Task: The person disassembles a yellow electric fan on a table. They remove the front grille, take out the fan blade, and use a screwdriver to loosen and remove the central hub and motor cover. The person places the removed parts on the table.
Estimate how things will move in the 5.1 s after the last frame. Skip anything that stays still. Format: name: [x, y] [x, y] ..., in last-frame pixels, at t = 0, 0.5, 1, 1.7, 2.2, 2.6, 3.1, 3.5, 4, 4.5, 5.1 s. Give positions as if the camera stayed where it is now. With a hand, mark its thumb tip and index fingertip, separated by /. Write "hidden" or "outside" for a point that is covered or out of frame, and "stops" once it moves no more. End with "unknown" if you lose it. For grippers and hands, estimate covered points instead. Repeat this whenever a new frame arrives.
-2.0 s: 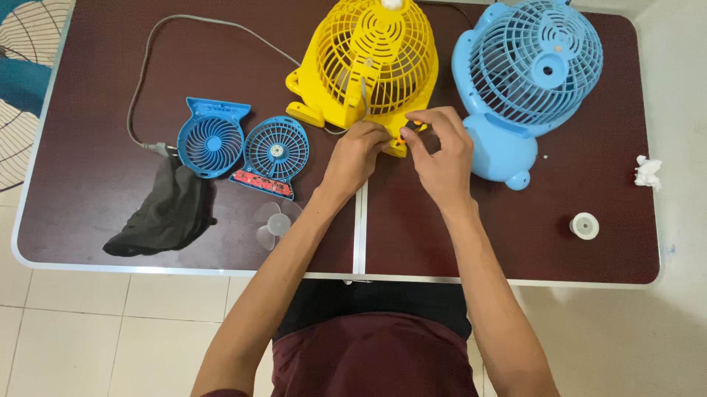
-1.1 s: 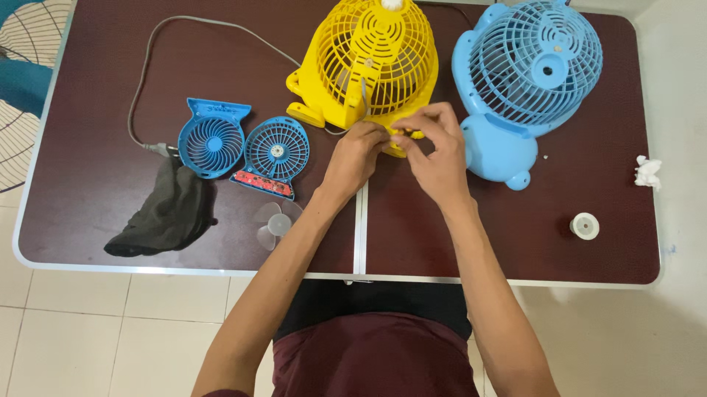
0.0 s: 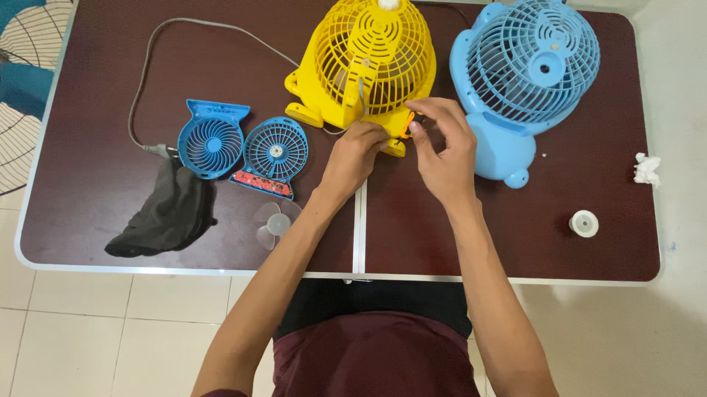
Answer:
yellow electric fan: [366, 64] [372, 64] [372, 64] [372, 64] [372, 64] [371, 56] [368, 52] [370, 52] [370, 54] [366, 41] [364, 41]
orange and black screwdriver: [410, 124] [378, 140] [369, 161] [377, 159] [414, 156] [405, 126] [427, 111] [421, 108] [412, 104] [422, 122] [429, 117]
left hand: [382, 146]/[386, 136] [344, 159]/[352, 148] [339, 180]/[342, 170] [354, 186]/[356, 181] [337, 153]/[340, 143] [310, 115]/[312, 92] [331, 131]/[330, 118] [314, 106]/[309, 86] [325, 91]/[310, 65] [325, 93]/[298, 54] [324, 99]/[296, 71]
right hand: [410, 123]/[410, 105] [383, 138]/[381, 120] [376, 157]/[373, 140] [384, 154]/[385, 136] [422, 138]/[406, 127] [384, 146]/[381, 115] [414, 127]/[408, 102] [392, 114]/[417, 81] [386, 100]/[403, 76] [393, 113]/[411, 96] [404, 107]/[420, 91]

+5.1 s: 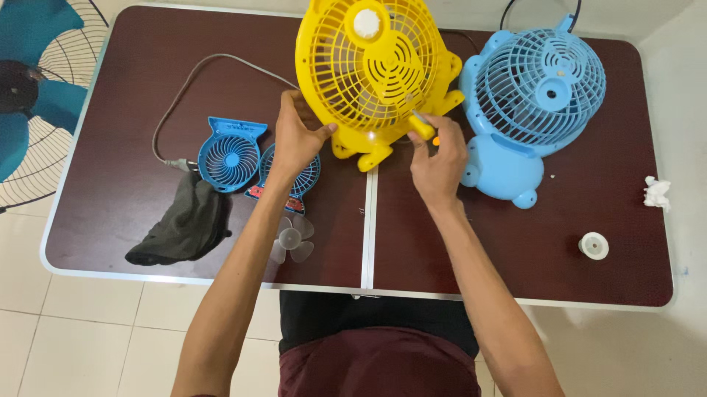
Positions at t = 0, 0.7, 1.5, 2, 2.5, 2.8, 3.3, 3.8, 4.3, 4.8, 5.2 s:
yellow electric fan: [372, 72] [368, 81] [363, 87] stops
orange and black screwdriver: [435, 141] [451, 99] [446, 99] [410, 141] [406, 141] [399, 141] [400, 141] [397, 143] stops
left hand: [335, 124]/[309, 98] [323, 140]/[311, 122] [364, 165]/[368, 146] [362, 164]/[371, 144] [367, 165]/[374, 149] [359, 139]/[353, 92] [367, 138]/[362, 84] stops
right hand: [411, 131]/[426, 118] [430, 96]/[437, 78] [430, 97]/[427, 59] [390, 142]/[398, 131] [388, 146]/[397, 132] [386, 148]/[387, 123] [389, 149]/[390, 121] [384, 149]/[384, 127] [383, 143]/[379, 122] [387, 138]/[379, 124] [395, 136]/[385, 123]

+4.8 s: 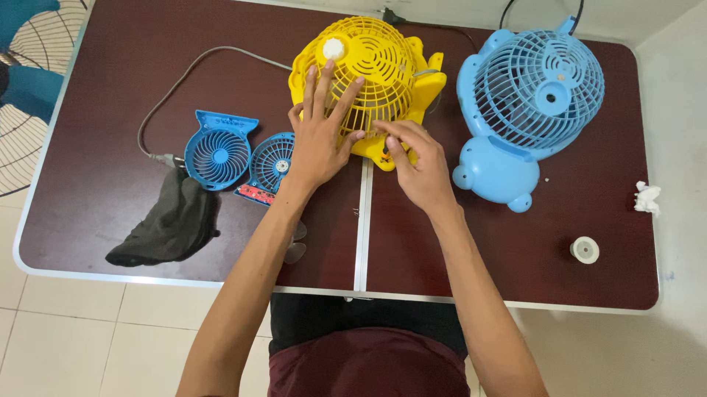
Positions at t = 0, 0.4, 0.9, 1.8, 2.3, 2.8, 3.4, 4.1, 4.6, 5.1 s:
orange and black screwdriver: [388, 144] [391, 145] [391, 143] [394, 137] [395, 140] [395, 142] [394, 144] [402, 146] [425, 143] [429, 155]
left hand: [363, 135]/[359, 80] [365, 133]/[359, 80] [366, 132]/[358, 80] [364, 134]/[359, 82] [364, 133]/[359, 81] [367, 133]/[359, 82] [365, 133]/[360, 82] [365, 132]/[360, 81] [372, 161]/[385, 150] [376, 158]/[380, 153]
right hand: [384, 139]/[377, 124] [392, 136]/[383, 124] [395, 137]/[384, 122] [388, 139]/[388, 124] [396, 133]/[391, 120] [399, 140]/[394, 126] [398, 136]/[395, 123] [407, 136]/[403, 117] [433, 143]/[435, 125] [437, 150]/[439, 133]

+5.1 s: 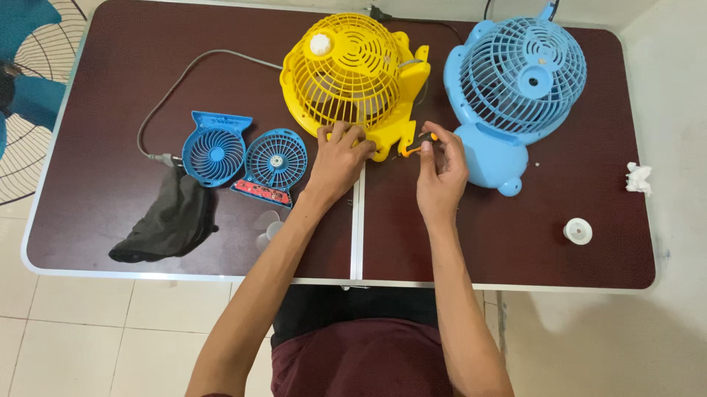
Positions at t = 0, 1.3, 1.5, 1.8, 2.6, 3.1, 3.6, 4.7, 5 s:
orange and black screwdriver: [418, 147] [395, 159] [405, 163] [417, 139] hidden hidden [408, 114] [414, 106] [415, 129]
left hand: [367, 153]/[371, 148] [341, 183]/[347, 183] [335, 167]/[338, 160] [318, 123]/[304, 82] [319, 84]/[290, 44] [308, 60]/[297, 27] [331, 119]/[311, 33] [345, 115]/[298, 40] [328, 116]/[288, 56]
right hand: [425, 141]/[427, 124] [398, 154]/[400, 137] [412, 151]/[409, 139] [414, 142]/[405, 128] [359, 125]/[404, 79] [363, 120]/[408, 77] [361, 129]/[411, 81] [383, 127]/[418, 78] [403, 140]/[426, 100]

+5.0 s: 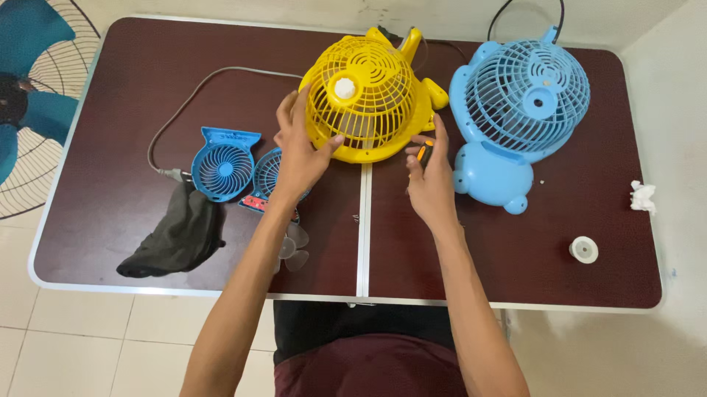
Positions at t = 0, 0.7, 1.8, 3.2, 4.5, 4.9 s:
yellow electric fan: [366, 97] [345, 104] [345, 104] [370, 104] [379, 91] [384, 83]
orange and black screwdriver: [423, 153] [321, 198] [321, 212] stops
left hand: [341, 140]/[306, 85] [254, 207]/[255, 190] [274, 198]/[276, 182] [326, 160]/[337, 148] [360, 150]/[354, 133] [344, 136]/[330, 95]
right hand: [412, 165]/[435, 127] [295, 203]/[307, 181] [318, 197]/[326, 171] [376, 174]/[386, 151] [398, 151]/[409, 133] [416, 144]/[419, 125]

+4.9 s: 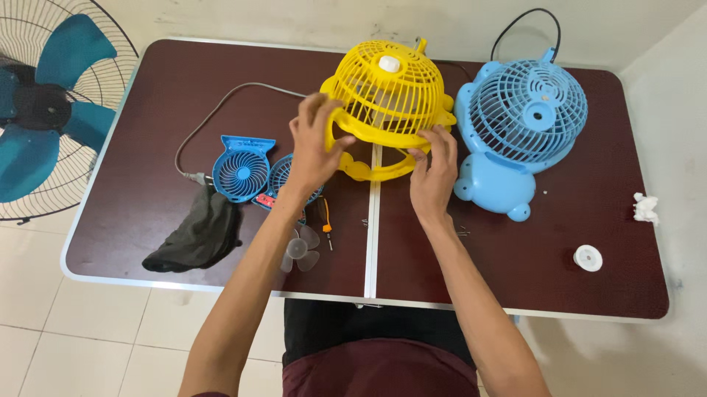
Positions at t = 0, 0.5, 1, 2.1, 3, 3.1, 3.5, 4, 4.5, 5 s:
yellow electric fan: [389, 94] [396, 79] [414, 57] [438, 3] outside outside outside [436, 0] [431, 1] [423, 11]
yellow spoked front grille: [376, 157] [376, 157] [376, 157] [376, 157] [376, 157] [376, 157] [376, 157] [376, 157] [376, 157] [417, 105]
left hand: [352, 142]/[340, 104] [346, 107]/[348, 89] [370, 92]/[372, 62] [386, 40]/outside [386, 31]/outside [384, 28]/outside [383, 29]/outside [385, 44]/outside [380, 52]/outside [372, 100]/[361, 47]
right hand: [419, 150]/[421, 132] [438, 127]/[444, 115] [467, 94]/[471, 89] [493, 29]/outside [486, 31]/outside [487, 30]/outside [490, 26]/outside [480, 33]/outside [467, 50]/outside [436, 105]/[446, 69]

